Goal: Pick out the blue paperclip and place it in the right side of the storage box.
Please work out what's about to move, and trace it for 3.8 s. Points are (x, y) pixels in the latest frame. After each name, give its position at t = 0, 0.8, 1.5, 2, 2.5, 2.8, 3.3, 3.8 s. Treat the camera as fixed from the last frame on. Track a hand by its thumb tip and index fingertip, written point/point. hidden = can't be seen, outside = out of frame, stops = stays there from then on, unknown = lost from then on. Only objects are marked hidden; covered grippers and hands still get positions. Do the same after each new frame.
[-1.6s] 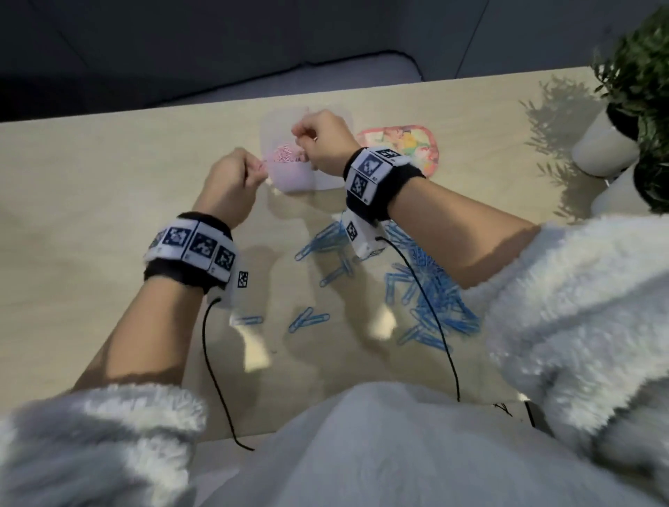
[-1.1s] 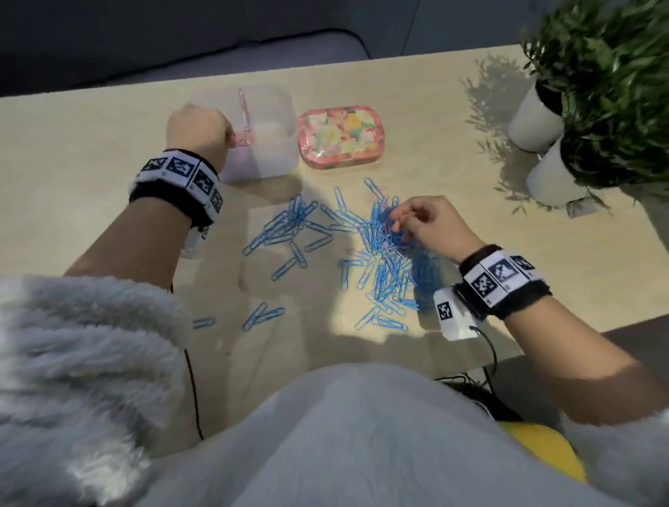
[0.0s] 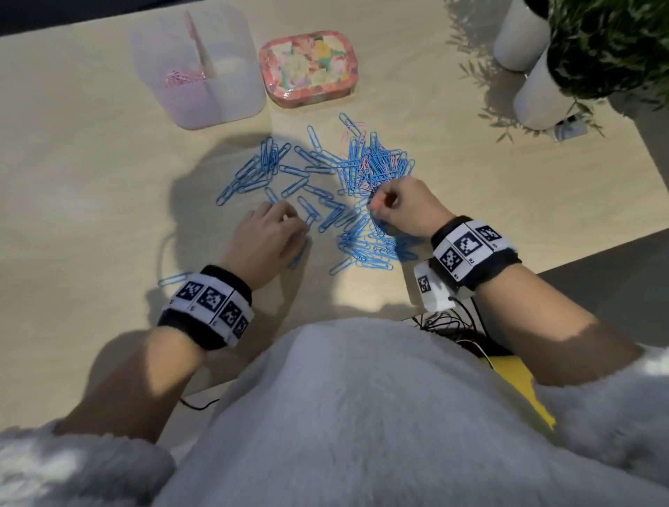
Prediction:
bunch of pink paperclips: hidden (373, 194) (380, 195) (425, 174) (413, 181) (425, 182) (438, 189) hidden
left hand: (302, 238)/(303, 237) (311, 189)/(310, 185) (322, 190)/(324, 185) (354, 177)/(356, 187) (340, 192)/(339, 192) (362, 190)/(359, 184) (344, 158)/(346, 170) (353, 178)/(358, 178)
right hand: (377, 211)/(374, 212) (386, 200)/(377, 195) (377, 198)/(381, 197) (435, 181)/(425, 171) (409, 188)/(414, 186) (417, 191)/(425, 193) (432, 154)/(437, 176) (406, 188)/(410, 192)

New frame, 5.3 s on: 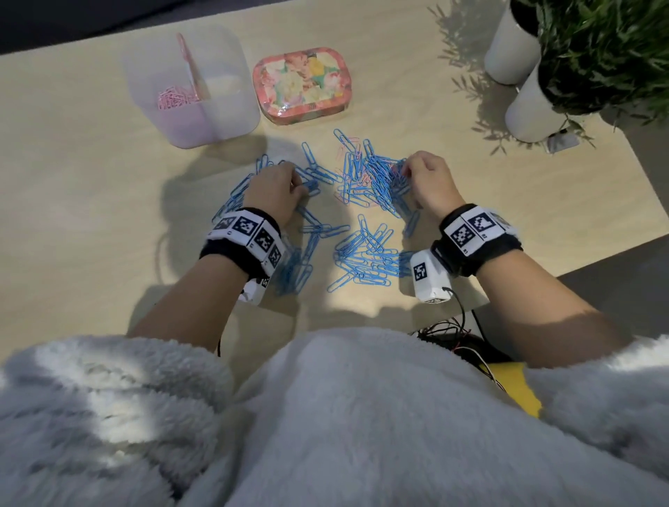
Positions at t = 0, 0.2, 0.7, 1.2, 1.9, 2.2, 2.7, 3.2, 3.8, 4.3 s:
pile of blue paperclips: (366, 220) (365, 224) (367, 222) (354, 230) (354, 230) (354, 230) (354, 230) (379, 230) (378, 233) (392, 230)
bunch of pink paperclips: hidden hidden hidden hidden (230, 78) (159, 63) (167, 93) hidden hidden hidden
left hand: (304, 185)/(295, 183) (301, 165)/(289, 172) (349, 182)/(340, 188) (320, 185)/(313, 185) (154, 70)/(157, 61) (159, 158)/(175, 154) (296, 209)/(302, 205) (363, 251)/(359, 224) (340, 171)/(341, 168) (326, 172)/(331, 169)
right hand: (408, 161)/(400, 175) (358, 174)/(379, 192) (392, 163)/(398, 183) (374, 200)/(378, 204) (231, 72)/(219, 69) (158, 36)/(149, 31) (393, 126)/(377, 130) (419, 209)/(409, 204) (377, 193)/(374, 197) (425, 160)/(417, 150)

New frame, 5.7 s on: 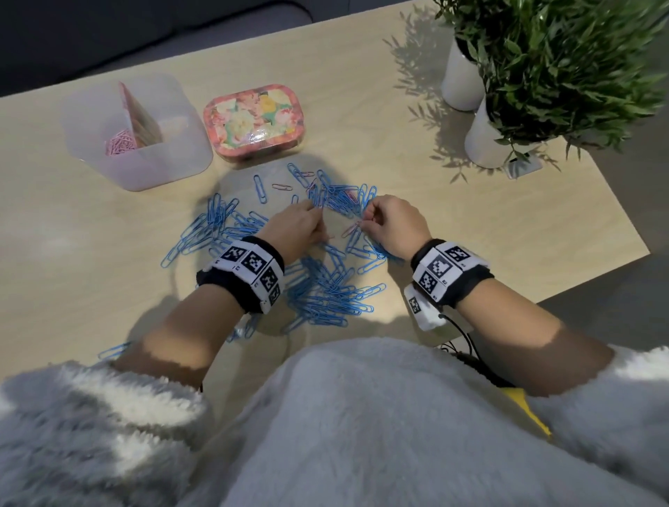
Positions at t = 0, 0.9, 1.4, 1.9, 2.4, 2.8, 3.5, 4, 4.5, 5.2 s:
bunch of pink paperclips: (361, 223) (352, 211) (347, 204) (374, 204) hidden hidden hidden hidden hidden (318, 192)
left hand: (327, 232)/(318, 228) (344, 220)/(345, 218) (287, 192)/(292, 190) (290, 186)/(282, 183) (294, 175)/(306, 184) (307, 203)/(297, 199) (319, 213)/(315, 214) (312, 174)/(308, 168) (277, 165)/(276, 172) (272, 200)/(259, 200)
right hand: (361, 223)/(367, 224) (369, 196)/(377, 191) (348, 205)/(350, 211) (367, 199)/(357, 192) (335, 232)/(341, 232) (351, 211)/(351, 216) (357, 215)/(359, 221) (326, 167)/(337, 175) (343, 170)/(348, 172) (312, 184)/(310, 188)

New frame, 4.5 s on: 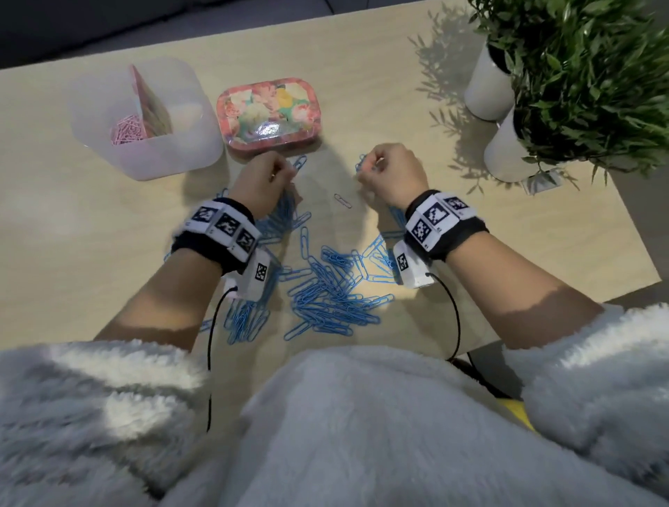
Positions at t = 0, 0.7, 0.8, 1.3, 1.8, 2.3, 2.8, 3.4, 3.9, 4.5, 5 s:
pile of blue paperclips: (330, 295) (330, 295) (330, 295) (330, 295) (330, 295) (330, 295) (330, 295) (330, 295) (330, 295) (281, 267) (279, 265)
blue paperclip: (205, 321) (205, 321) (205, 321) (205, 321) (205, 321) (205, 321) (205, 321) (205, 321) (202, 275) hidden hidden
bunch of pink paperclips: hidden (332, 195) (333, 200) hidden hidden hidden (110, 114) (107, 129) (106, 141) hidden hidden
left hand: (291, 164)/(289, 170) (283, 200)/(270, 199) (274, 208)/(262, 206) (286, 183)/(280, 174) (223, 147)/(218, 151) (92, 101)/(105, 115) (64, 202)/(84, 186) (104, 356)/(100, 331) (173, 311)/(151, 306) (219, 270)/(214, 257) (220, 241)/(217, 219)
right hand: (359, 174)/(363, 176) (326, 187)/(324, 192) (326, 186)/(321, 188) (304, 194)/(309, 206) (288, 207)/(301, 206) (259, 171)/(257, 179) (107, 78)/(85, 82) (107, 126)/(38, 56) (296, 218)/(297, 205) (387, 226)/(385, 218) (358, 204)/(350, 199)

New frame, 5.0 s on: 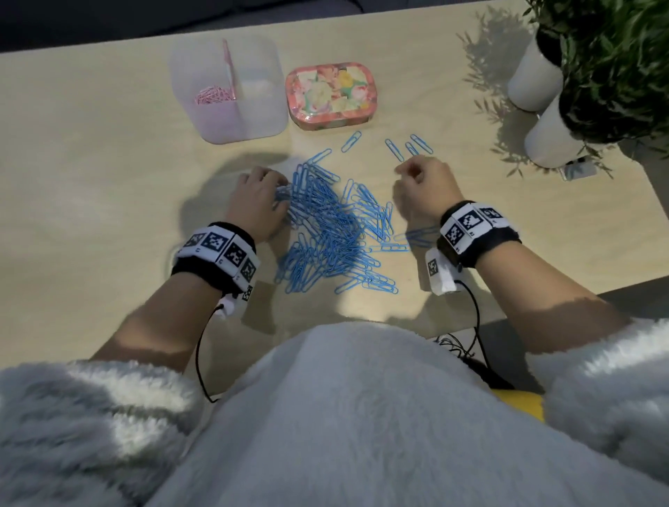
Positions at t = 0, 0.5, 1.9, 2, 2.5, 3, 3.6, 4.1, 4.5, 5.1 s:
pile of blue paperclips: (329, 230) (332, 229) (316, 224) stops
bunch of blue paperclips: hidden hidden (277, 65) (263, 61) hidden hidden (251, 83) (251, 83) hidden hidden
bunch of blue paperclips: hidden hidden (291, 201) (290, 200) (261, 88) (269, 93) (266, 91) (266, 91) hidden hidden
bunch of blue paperclips: hidden hidden hidden hidden hidden hidden (294, 204) (310, 151) (259, 81) (254, 83)
bunch of blue paperclips: hidden hidden hidden hidden hidden hidden (271, 205) (285, 202) (286, 205) (269, 135)
left hand: (284, 200)/(281, 181) (316, 169)/(307, 156) (280, 205)/(283, 206) (280, 212)/(282, 211) (254, 94)/(257, 89) (252, 60)/(261, 70) (269, 219)/(269, 196) (274, 206)/(276, 199) (271, 203)/(276, 199) (261, 143)/(259, 135)
right hand: (409, 176)/(400, 172) (344, 143)/(353, 131) (273, 69)/(276, 61) (259, 61)/(264, 55) (345, 166)/(341, 172) (359, 182)/(347, 187) (292, 213)/(292, 193) (309, 157)/(312, 162) (253, 62)/(262, 51) (260, 51)/(264, 63)

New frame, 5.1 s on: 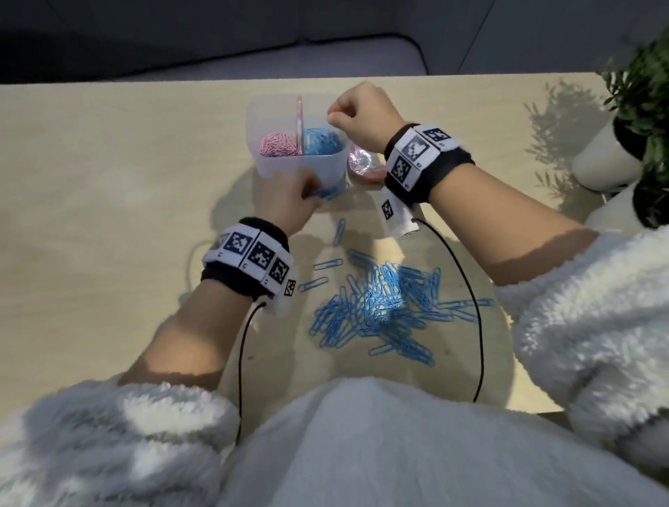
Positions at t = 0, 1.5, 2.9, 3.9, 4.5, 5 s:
pile of blue paperclips: (376, 305) (382, 314) (377, 321) stops
bunch of blue paperclips: (328, 190) (324, 142) hidden hidden hidden hidden
bunch of blue paperclips: hidden (394, 270) (324, 143) hidden hidden hidden
bunch of blue paperclips: hidden hidden (359, 269) (332, 118) (326, 142) hidden
bunch of blue paperclips: hidden hidden hidden (382, 282) (376, 178) (321, 143)
left hand: (319, 198)/(319, 189) (356, 275)/(366, 251) (355, 282)/(359, 253) (328, 122)/(330, 121) (302, 200)/(305, 197) (328, 314)/(309, 291)
right hand: (334, 115)/(335, 124) (381, 284)/(404, 276) (380, 155)/(370, 144) (396, 285)/(390, 280) (371, 193)/(385, 188) (349, 136)/(352, 149)

